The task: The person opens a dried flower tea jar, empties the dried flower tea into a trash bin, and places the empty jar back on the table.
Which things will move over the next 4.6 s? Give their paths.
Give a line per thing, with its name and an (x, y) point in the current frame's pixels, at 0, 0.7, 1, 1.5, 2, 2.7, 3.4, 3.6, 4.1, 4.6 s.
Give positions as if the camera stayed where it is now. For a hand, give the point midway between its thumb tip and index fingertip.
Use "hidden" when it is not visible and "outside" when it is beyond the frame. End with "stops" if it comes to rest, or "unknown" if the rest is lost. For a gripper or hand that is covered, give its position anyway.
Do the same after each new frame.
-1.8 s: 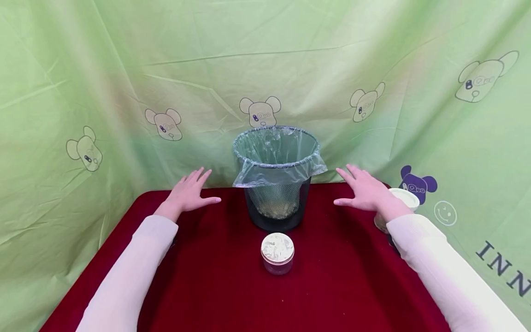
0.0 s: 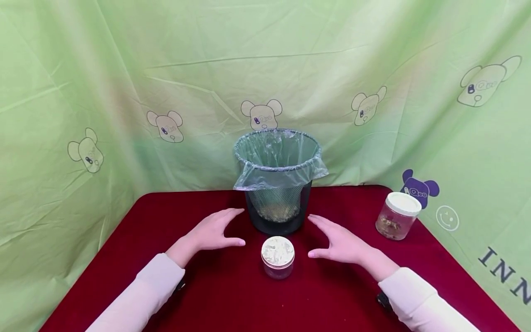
left hand: (248, 227) (268, 244) (274, 248) (281, 253) (283, 254) (285, 256) (285, 257) (285, 257) (280, 255) (280, 256)
right hand: (315, 237) (300, 254) (294, 257) (289, 259) (285, 261) stops

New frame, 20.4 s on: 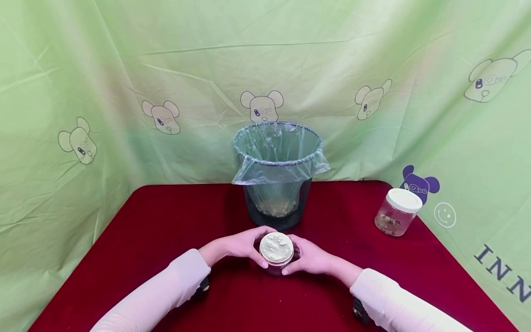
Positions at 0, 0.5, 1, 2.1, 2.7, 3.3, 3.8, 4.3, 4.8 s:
round gold metal jar lid: (276, 246) (277, 247) (277, 247) (268, 233) (252, 225) (247, 231) (247, 235) stops
left hand: (278, 252) (279, 252) (279, 253) (270, 239) (254, 230) (249, 234) (250, 240) (249, 242) (249, 245)

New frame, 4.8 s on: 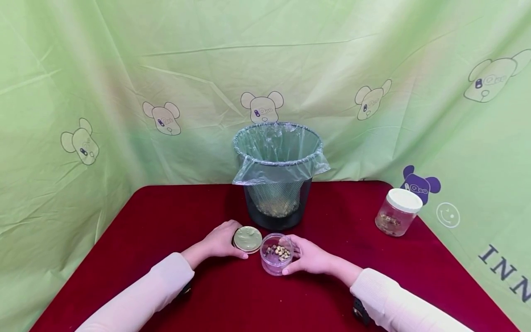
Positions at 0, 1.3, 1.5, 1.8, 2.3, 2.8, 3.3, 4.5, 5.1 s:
small clear jar of dried flower tea: hidden (277, 254) (277, 254) (277, 255) (277, 255) (277, 254) (276, 255) (281, 250) (305, 229)
left hand: (249, 245) (249, 233) (247, 218) (239, 192) (237, 159) (238, 139) (241, 137) (246, 143) (247, 143)

